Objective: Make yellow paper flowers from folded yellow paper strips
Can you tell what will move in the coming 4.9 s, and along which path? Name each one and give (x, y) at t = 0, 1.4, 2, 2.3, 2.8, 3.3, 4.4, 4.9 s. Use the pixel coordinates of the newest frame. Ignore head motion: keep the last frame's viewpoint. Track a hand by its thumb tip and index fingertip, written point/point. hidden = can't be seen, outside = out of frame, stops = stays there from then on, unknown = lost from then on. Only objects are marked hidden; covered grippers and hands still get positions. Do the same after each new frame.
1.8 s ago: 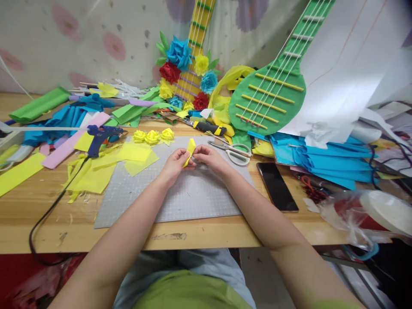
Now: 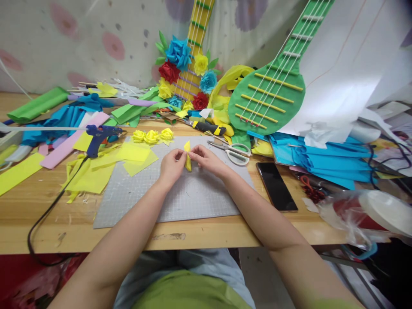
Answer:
right hand: (188, 153)/(191, 156) (196, 145)/(197, 154) (194, 147)/(199, 153) (196, 149)/(196, 155) (189, 164)/(188, 157) (193, 166)/(187, 160) (192, 157)/(193, 159) (190, 156)/(191, 157)

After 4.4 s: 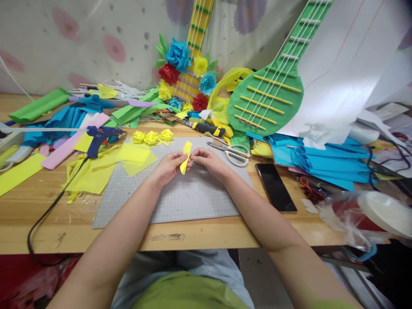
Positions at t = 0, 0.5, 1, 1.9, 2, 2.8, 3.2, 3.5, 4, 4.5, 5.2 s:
folded yellow paper strip: (186, 158) (186, 156) (188, 157) (187, 158) (187, 159) (185, 157) (185, 158) (183, 158) (184, 158) (182, 150) (173, 143)
white-handled scissors: (232, 152) (232, 152) (232, 152) (232, 152) (232, 152) (232, 152) (232, 152) (232, 152) (232, 152) (227, 150) (223, 149)
small white roll of binding wire: hidden hidden hidden (199, 158) (199, 157) (199, 156) (199, 156) (198, 157) (195, 157) (192, 157) (183, 156)
left hand: (189, 155)/(189, 158) (189, 154)/(188, 155) (190, 155)/(183, 156) (188, 154)/(187, 156) (188, 153)/(187, 155) (190, 154)/(185, 155) (191, 154)/(186, 157) (190, 155)/(183, 158) (189, 155)/(184, 157) (182, 153)/(179, 154) (176, 145)/(171, 148)
right hand: (191, 158)/(192, 160) (189, 157)/(191, 158) (190, 157)/(191, 157) (194, 157)/(197, 154) (194, 156)/(198, 154) (194, 156)/(197, 155) (193, 157)/(195, 155) (193, 157)/(196, 155) (192, 157)/(194, 155) (229, 152)/(228, 147) (227, 154)/(228, 147)

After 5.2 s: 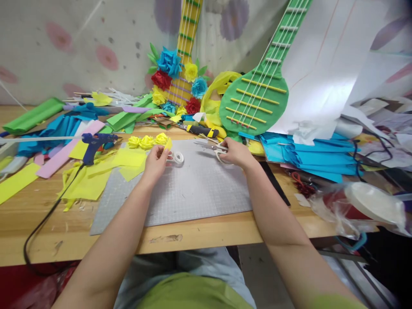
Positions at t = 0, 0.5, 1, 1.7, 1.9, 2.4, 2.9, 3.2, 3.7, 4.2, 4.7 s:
folded yellow paper strip: (167, 147) (170, 148) (173, 150) (172, 148) (171, 147) (169, 150) (171, 156) stops
white-handled scissors: (216, 149) (201, 156) (195, 158) (197, 156) (201, 154) (203, 150) (209, 153) stops
small white roll of binding wire: (178, 159) (177, 162) (178, 163) (178, 163) (178, 163) (179, 164) (184, 161) (184, 161) (184, 159) (193, 148) (197, 145)
left hand: (171, 149)/(166, 151) (171, 151)/(168, 151) (174, 152)/(171, 152) (174, 150)/(169, 151) (173, 149)/(168, 150) (172, 149)/(168, 151) (174, 155)/(169, 150) (178, 156)/(174, 153) (181, 156)/(173, 153) (176, 152)/(172, 152) (173, 152)/(170, 151)
right hand: (221, 155)/(222, 147) (207, 160)/(205, 153) (204, 162)/(204, 157) (207, 159)/(204, 155) (210, 157)/(208, 152) (202, 152)/(201, 147) (177, 169)/(180, 155) (177, 169)/(180, 154) (180, 167)/(180, 151) (190, 154)/(189, 141) (190, 149)/(189, 145)

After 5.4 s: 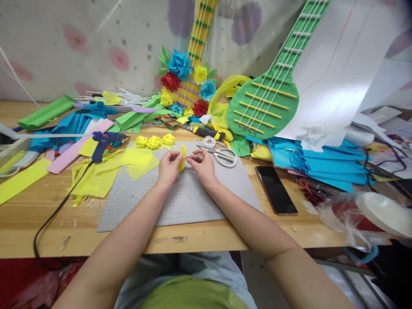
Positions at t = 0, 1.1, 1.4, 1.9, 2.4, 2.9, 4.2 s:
folded yellow paper strip: (183, 157) (185, 158) (185, 158) (187, 157) (185, 157) (184, 163) (184, 165)
left hand: (184, 155)/(181, 154) (187, 157)/(186, 159) (186, 157)/(185, 159) (187, 159)/(184, 162) (184, 161)/(180, 164) (185, 159)/(186, 147) (178, 160)/(177, 154)
right hand: (187, 158)/(194, 154) (186, 159)/(197, 155) (186, 159)/(195, 154) (189, 159)/(195, 152) (188, 159)/(187, 156) (190, 161)/(186, 161) (188, 161)/(184, 161)

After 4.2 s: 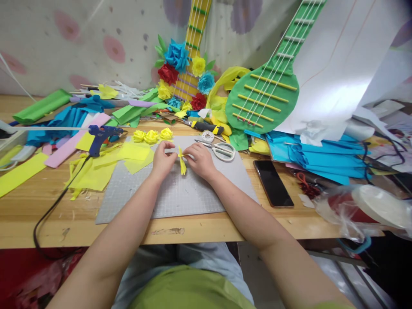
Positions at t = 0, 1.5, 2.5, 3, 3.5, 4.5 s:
left hand: (175, 154)/(175, 148) (181, 156)/(182, 153) (182, 156)/(183, 154) (183, 158)/(185, 157) (183, 160)/(184, 161) (181, 158)/(182, 157)
right hand: (186, 155)/(181, 156) (185, 158)/(185, 151) (187, 157)/(186, 154) (187, 158)/(188, 158) (186, 161)/(187, 161) (193, 157)/(191, 159)

